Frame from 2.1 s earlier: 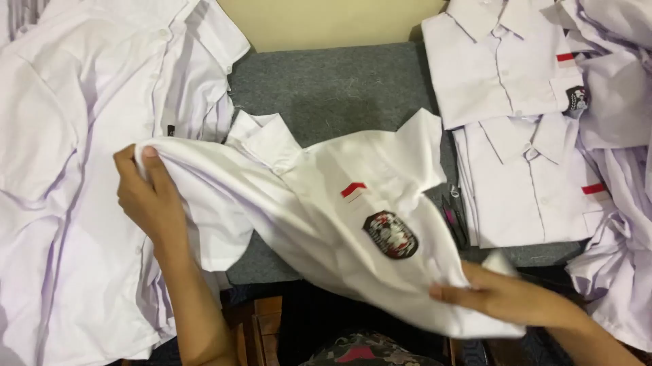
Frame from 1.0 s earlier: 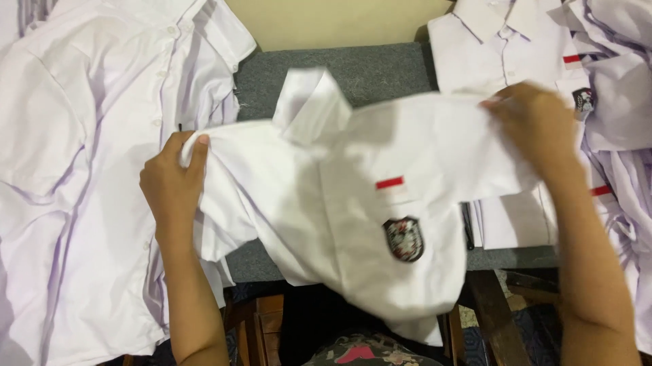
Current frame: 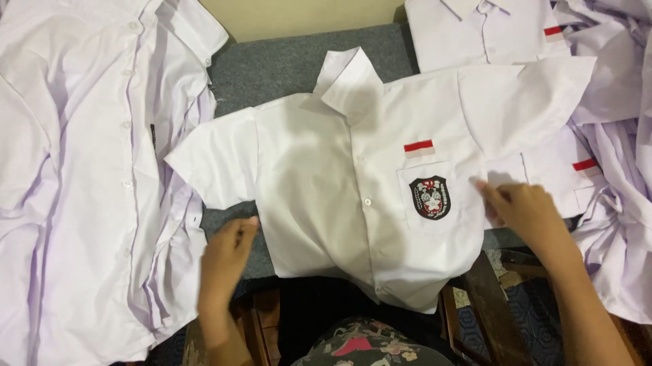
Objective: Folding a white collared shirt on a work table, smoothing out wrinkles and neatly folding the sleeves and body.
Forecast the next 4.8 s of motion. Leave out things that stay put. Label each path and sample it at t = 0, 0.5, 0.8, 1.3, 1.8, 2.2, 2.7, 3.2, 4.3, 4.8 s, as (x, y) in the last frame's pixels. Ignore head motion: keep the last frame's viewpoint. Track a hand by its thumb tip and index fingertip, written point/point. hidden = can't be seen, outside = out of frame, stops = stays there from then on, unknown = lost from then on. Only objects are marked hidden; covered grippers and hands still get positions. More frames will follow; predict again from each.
white short-sleeved collared shirt with pocket badge: (364, 191) (361, 199) (362, 214) stops
left hand: (255, 224)/(258, 226) (248, 235)/(238, 233) (260, 258)/(258, 254) (216, 216)/(211, 210) (198, 211)/(157, 204) (250, 197)/(258, 186) (294, 190)/(291, 170) (277, 183)/(276, 166) stops
right hand: (477, 184)/(492, 222) (480, 218)/(492, 218) (475, 241)/(473, 253) (480, 238)/(505, 257) (477, 244)/(479, 238) (423, 266)/(415, 254) (429, 272)/(450, 289) (460, 267)/(455, 285) (419, 291)/(438, 299) (457, 312)/(458, 317)

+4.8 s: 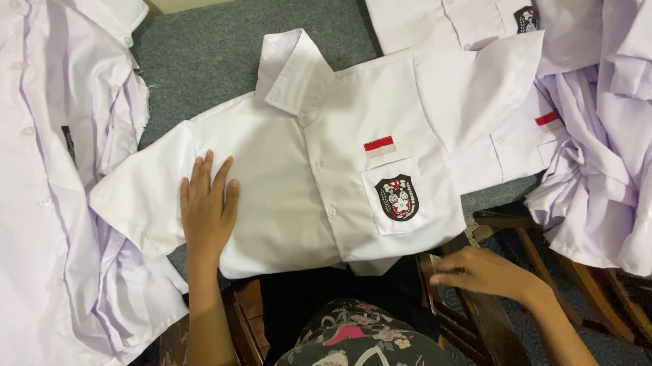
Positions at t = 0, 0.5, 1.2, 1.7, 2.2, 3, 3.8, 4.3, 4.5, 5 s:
left hand: (232, 184)/(231, 161) (241, 172)/(248, 155) (255, 169)/(256, 149) (263, 62)/(278, 57) (320, 83)/(317, 69) (321, 80)/(316, 73) (288, 45)/(278, 58) (258, 42)/(264, 49) (263, 52)/(252, 34) (332, 98)/(314, 93)
right hand: (435, 284)/(436, 287) (506, 130)/(533, 105) (505, 109)/(553, 92) (329, 63)/(327, 60) (310, 53)/(318, 57) (322, 55)/(329, 56) (324, 61)/(323, 65) (326, 71)/(331, 93) (315, 52)/(310, 69) (330, 58)/(323, 54)

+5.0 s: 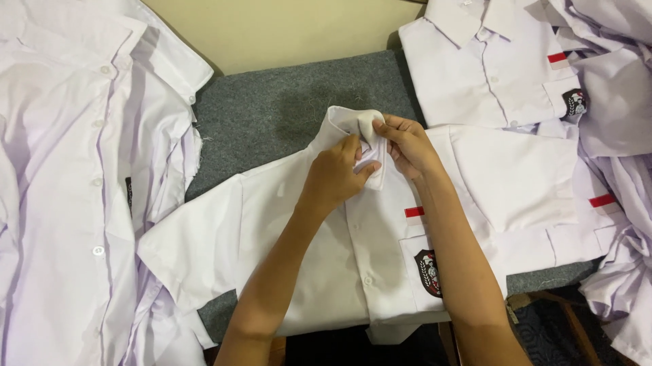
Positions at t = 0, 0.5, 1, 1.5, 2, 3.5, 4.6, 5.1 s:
left hand: (376, 165)/(358, 159) (376, 163)/(358, 163) (346, 140)/(325, 129) (275, 125)/(278, 107) (331, 137)/(330, 120) (321, 130)/(326, 130) (320, 168)/(320, 161) (313, 172)/(328, 165)
right hand: (375, 126)/(368, 121) (384, 114)/(375, 115) (349, 130)/(361, 120) (360, 143)/(373, 120) (358, 143)/(359, 120) (368, 130)/(364, 130) (357, 128)/(356, 131) (357, 127)/(359, 125)

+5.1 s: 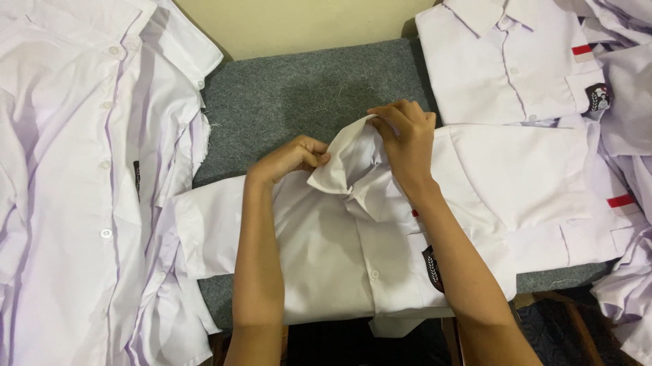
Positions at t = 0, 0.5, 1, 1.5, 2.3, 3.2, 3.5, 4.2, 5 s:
white short-sleeved collared shirt with pocket badge: (369, 254) (369, 252) (370, 254) (370, 252) (369, 245) (369, 247) (368, 244) (368, 240) (368, 234)
left hand: (321, 163)/(336, 156) (327, 114)/(312, 125) (336, 135)/(329, 126) (330, 118)/(316, 106) (310, 143)/(303, 130) (341, 135)/(320, 111) (345, 135)/(321, 111) (344, 144)/(329, 116) (334, 145)/(322, 118)
right hand: (368, 118)/(369, 116) (347, 127)/(360, 130) (329, 181)/(345, 172) (356, 159)/(349, 156) (414, 120)/(418, 117) (360, 135)/(368, 112) (358, 138)/(367, 111) (357, 137)/(367, 115) (363, 133)/(370, 112)

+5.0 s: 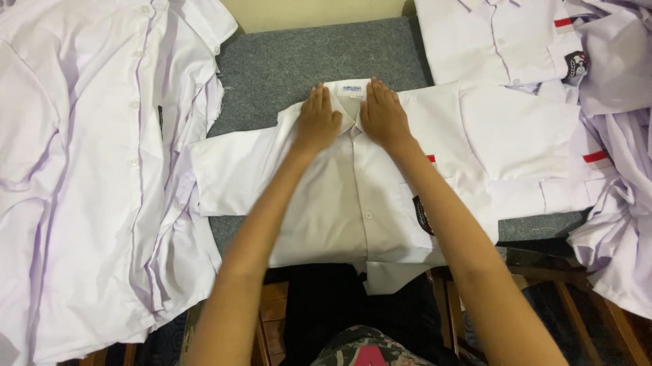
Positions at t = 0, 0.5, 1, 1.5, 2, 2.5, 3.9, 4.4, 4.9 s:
white short-sleeved collared shirt with pocket badge: (365, 199) (365, 197) (362, 194) (364, 195) (363, 193) (366, 203) (319, 187) (296, 201) (299, 205)
left hand: (336, 115)/(326, 90) (284, 107)/(279, 114) (282, 101)/(269, 83) (348, 104)/(336, 84) (349, 102)/(336, 81) (438, 118)/(440, 98) (255, 37)/(249, 49) (228, 116)/(241, 119) (250, 138)/(247, 142)
right hand: (363, 102)/(370, 85) (408, 88)/(430, 90) (399, 83)/(402, 76) (351, 95)/(362, 79) (367, 93)/(369, 76) (503, 216)/(513, 227) (389, 263)/(396, 235) (337, 294)/(356, 263) (335, 293)/(331, 284)

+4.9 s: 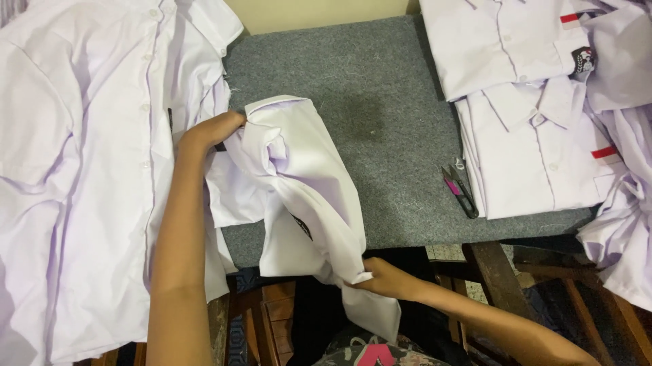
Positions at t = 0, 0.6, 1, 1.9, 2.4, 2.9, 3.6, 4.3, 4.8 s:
white short-sleeved collared shirt with pocket badge: (309, 198) (364, 143) outside (351, 54) (378, 105) (379, 108) (379, 110) (380, 136) (375, 138)
left hand: (260, 131)/(257, 136) (242, 67)/(257, 69) outside (196, 87)/(198, 81) (231, 234)/(229, 227) (236, 248)/(261, 213) (225, 184)/(219, 209) (213, 226)/(212, 229) (267, 218)/(271, 206)
right hand: (346, 286)/(341, 277) (452, 145)/(459, 132) outside (488, 43)/(477, 38) (550, 152)/(527, 147) (574, 162)/(579, 147) (554, 161)/(572, 164) (567, 196)/(582, 186) (424, 209)/(420, 201)

